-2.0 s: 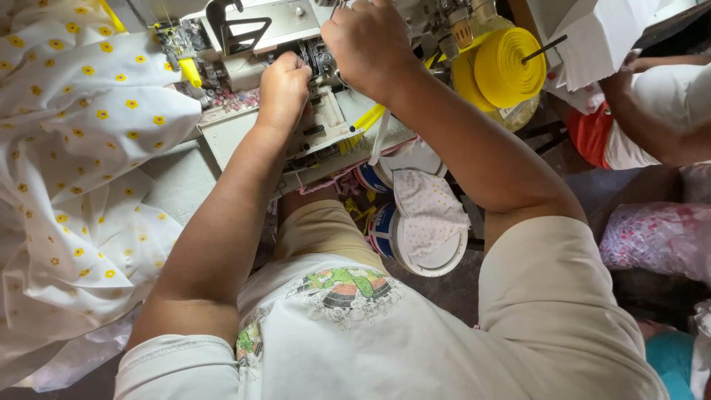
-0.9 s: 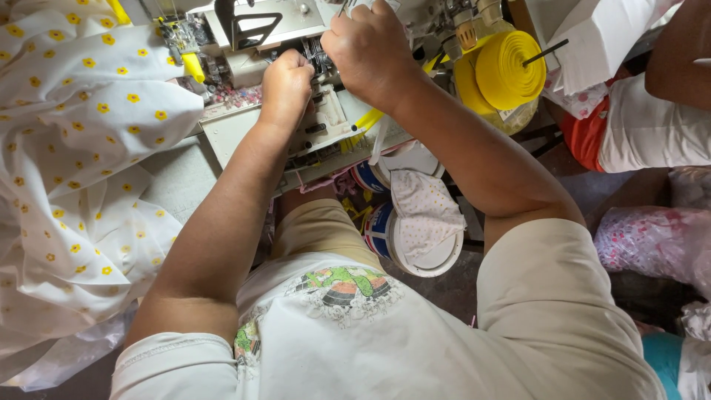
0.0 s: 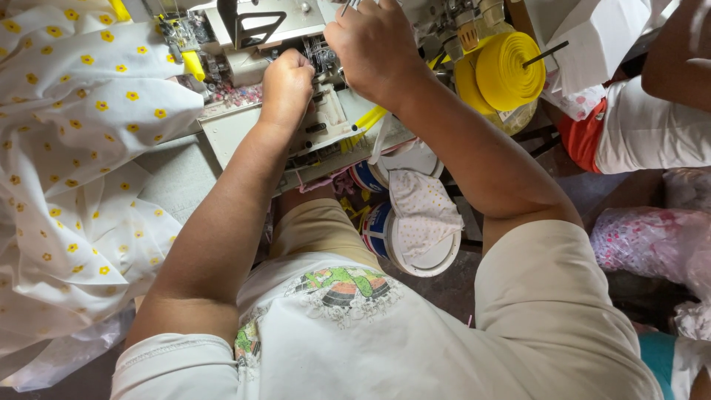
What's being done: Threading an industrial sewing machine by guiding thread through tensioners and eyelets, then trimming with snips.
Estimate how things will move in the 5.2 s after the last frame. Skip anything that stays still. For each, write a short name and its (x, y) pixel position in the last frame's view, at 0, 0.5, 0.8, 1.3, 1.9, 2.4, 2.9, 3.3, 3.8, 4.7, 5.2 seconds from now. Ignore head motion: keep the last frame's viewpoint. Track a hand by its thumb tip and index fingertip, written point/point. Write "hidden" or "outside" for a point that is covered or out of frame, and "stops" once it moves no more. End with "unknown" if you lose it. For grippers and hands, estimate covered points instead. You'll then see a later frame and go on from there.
metal tweezers: (348, 6) (347, 7) (349, 5) (348, 5) (348, 8) (347, 8) (348, 8) (348, 9) (347, 9) (344, 12) (356, 65)
left hand: (305, 72)/(311, 75) (298, 75)/(308, 74) (297, 76)/(309, 73) (298, 76)/(309, 72) (297, 77)/(310, 72) (298, 79)/(309, 73) (298, 75)/(309, 73) (299, 75)/(308, 74) (299, 76)/(309, 74) (306, 64)/(302, 68) (295, 50)/(301, 71)
right hand: (362, 46)/(352, 51) (363, 52)/(352, 59) (367, 50)/(353, 58) (363, 50)/(352, 57) (359, 53)/(350, 57) (349, 54)/(342, 57) (348, 54)/(343, 57) (347, 53)/(344, 58) (352, 48)/(347, 57) (366, 63)/(353, 69) (378, 68)/(379, 75)

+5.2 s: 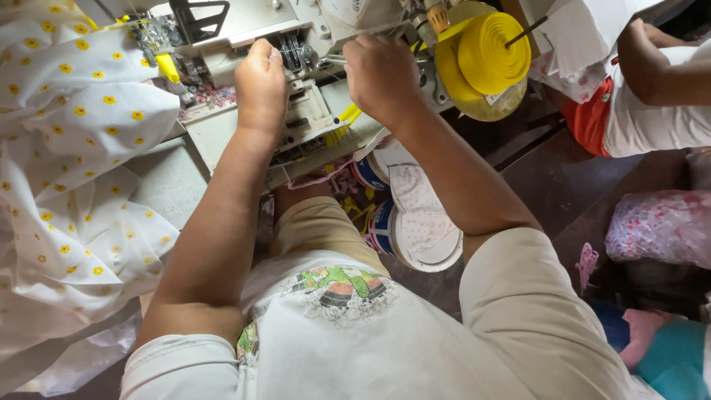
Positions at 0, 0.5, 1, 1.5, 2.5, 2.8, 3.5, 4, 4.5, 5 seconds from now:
metal tweezers: (332, 60) (331, 63) (318, 64) (330, 60) (340, 71) (338, 90) (333, 135) (336, 74) (336, 67) (350, 76)
white sewing thread: (282, 64) (289, 61) (297, 59) (286, 70) (290, 74) (290, 75) (283, 79) (287, 78) (287, 78) (284, 88)
left hand: (271, 50)/(277, 70) (274, 50)/(279, 69) (284, 64)/(291, 83) (271, 84)/(283, 102) (270, 96)/(278, 118) (271, 97)/(281, 120) (269, 97)/(278, 121) (266, 101)/(274, 122) (267, 101)/(276, 121) (261, 112)/(272, 133)
right hand: (355, 61)/(356, 68) (355, 57)/(350, 63) (351, 76)/(341, 78) (354, 66)/(350, 78) (367, 75)/(370, 88) (345, 50)/(344, 60) (343, 140)/(354, 144) (360, 88)/(357, 95) (373, 83)/(360, 91) (370, 94)/(367, 101)

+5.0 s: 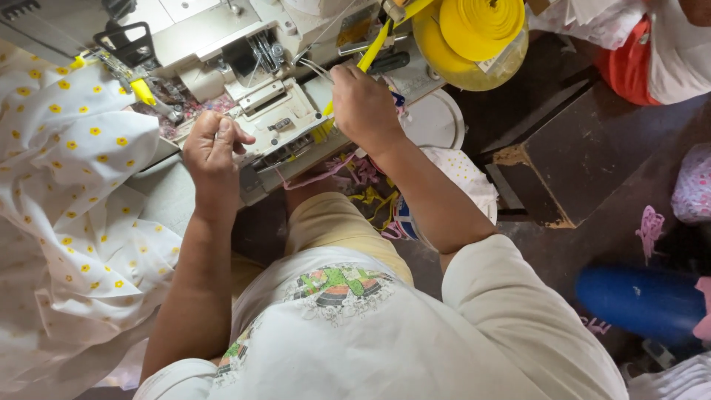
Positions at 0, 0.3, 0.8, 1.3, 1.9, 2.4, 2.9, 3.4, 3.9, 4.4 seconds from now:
metal tweezers: (317, 69) (307, 57) (305, 57) (304, 56) (350, 155) hidden hidden hidden hidden hidden
white sewing thread: (244, 94) (251, 91) (251, 89) (252, 89) (248, 94) (238, 119) (293, 160) (327, 177) (327, 171) (315, 184)
left hand: (226, 122)/(241, 141) (232, 124)/(249, 143) (232, 123)/(249, 142) (232, 124)/(249, 143) (225, 126)/(243, 150) (230, 136)/(246, 160) (313, 203)/(312, 205) (314, 181)/(319, 166) (270, 187)/(276, 194) (279, 224)/(281, 236)
right hand: (341, 85)/(339, 92) (318, 69)/(319, 77) (307, 60)/(299, 49) (331, 65)/(320, 73) (358, 154)/(354, 158) (394, 81)/(390, 81) (314, 121)/(298, 96) (340, 203)/(341, 221) (462, 119)/(455, 98) (336, 35)/(340, 7)

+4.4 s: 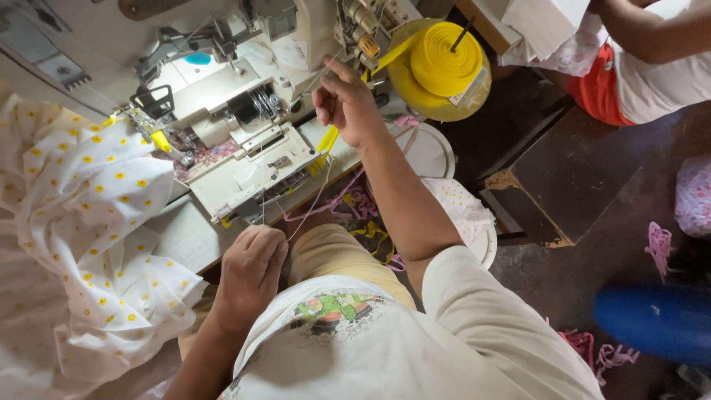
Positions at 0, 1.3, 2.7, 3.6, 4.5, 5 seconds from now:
white sewing thread: (311, 207) (294, 212) hidden (318, 185) (351, 169) (325, 173)
left hand: (279, 241)/(282, 253) (333, 256)/(325, 259) (335, 193)/(322, 192) (343, 215)/(337, 208) (326, 190)/(337, 169) (313, 179)/(312, 186)
right hand: (323, 80)/(326, 59) (363, 291)/(352, 313) (377, 207)/(342, 188) (393, 238)/(400, 223) (378, 192)/(379, 206) (418, 208)/(422, 203)

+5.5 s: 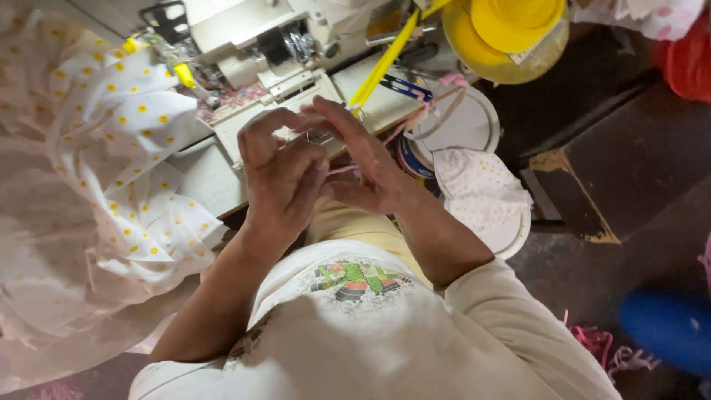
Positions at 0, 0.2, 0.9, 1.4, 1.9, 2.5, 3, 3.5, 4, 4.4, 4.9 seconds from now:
white sewing thread: (311, 136) (291, 148) (304, 95) (294, 122) (288, 135) (280, 125) (276, 132) (276, 128) (276, 136) (294, 145) (270, 131)
left hand: (324, 157)/(318, 164) (281, 137)/(282, 147) (288, 239)/(309, 199) (291, 137)/(291, 121) (278, 124)/(286, 142) (267, 125)/(275, 138) (259, 124)/(272, 134) (269, 123)/(274, 139) (269, 138)/(274, 127) (269, 120)/(275, 141) (253, 125)/(258, 144)
right hand: (317, 189)/(323, 106) (298, 158)/(291, 107) (302, 121)/(298, 136) (296, 125)/(293, 139) (288, 133)/(285, 129) (296, 121)/(289, 121) (289, 134)/(278, 134) (287, 137)/(275, 129) (286, 131)/(279, 131) (357, 106)/(350, 90) (428, 95)/(432, 81)

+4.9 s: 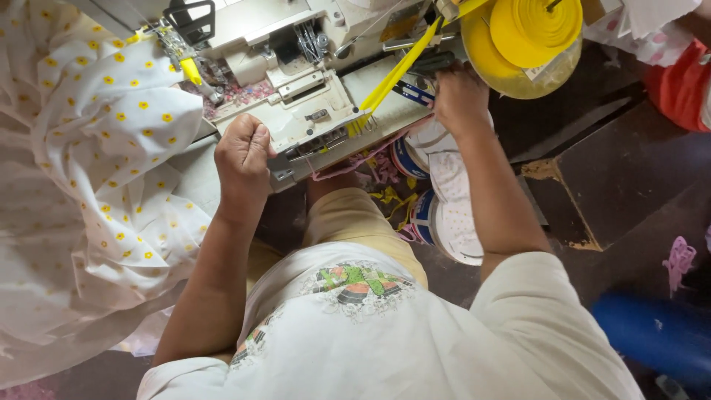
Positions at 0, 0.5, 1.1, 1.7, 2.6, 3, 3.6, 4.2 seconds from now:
metal tweezers: hidden hidden (301, 114) (294, 112) (273, 59) (271, 59) (268, 56) (264, 56)
white sewing thread: (280, 139) (282, 114) (285, 115) (281, 110) (256, 126) (256, 127) (262, 96) (259, 77)
left hand: (262, 131)/(267, 151) (273, 109)/(284, 127) (277, 112)/(282, 130) (272, 105)/(276, 121) (257, 90)/(245, 57) stops
right hand: (434, 104)/(439, 90) (420, 133)/(416, 113) (323, 116)/(308, 104) (313, 110)/(306, 110) (310, 66)/(299, 76) (307, 69)/(300, 75) (306, 67)/(297, 74) (306, 60)/(294, 65)

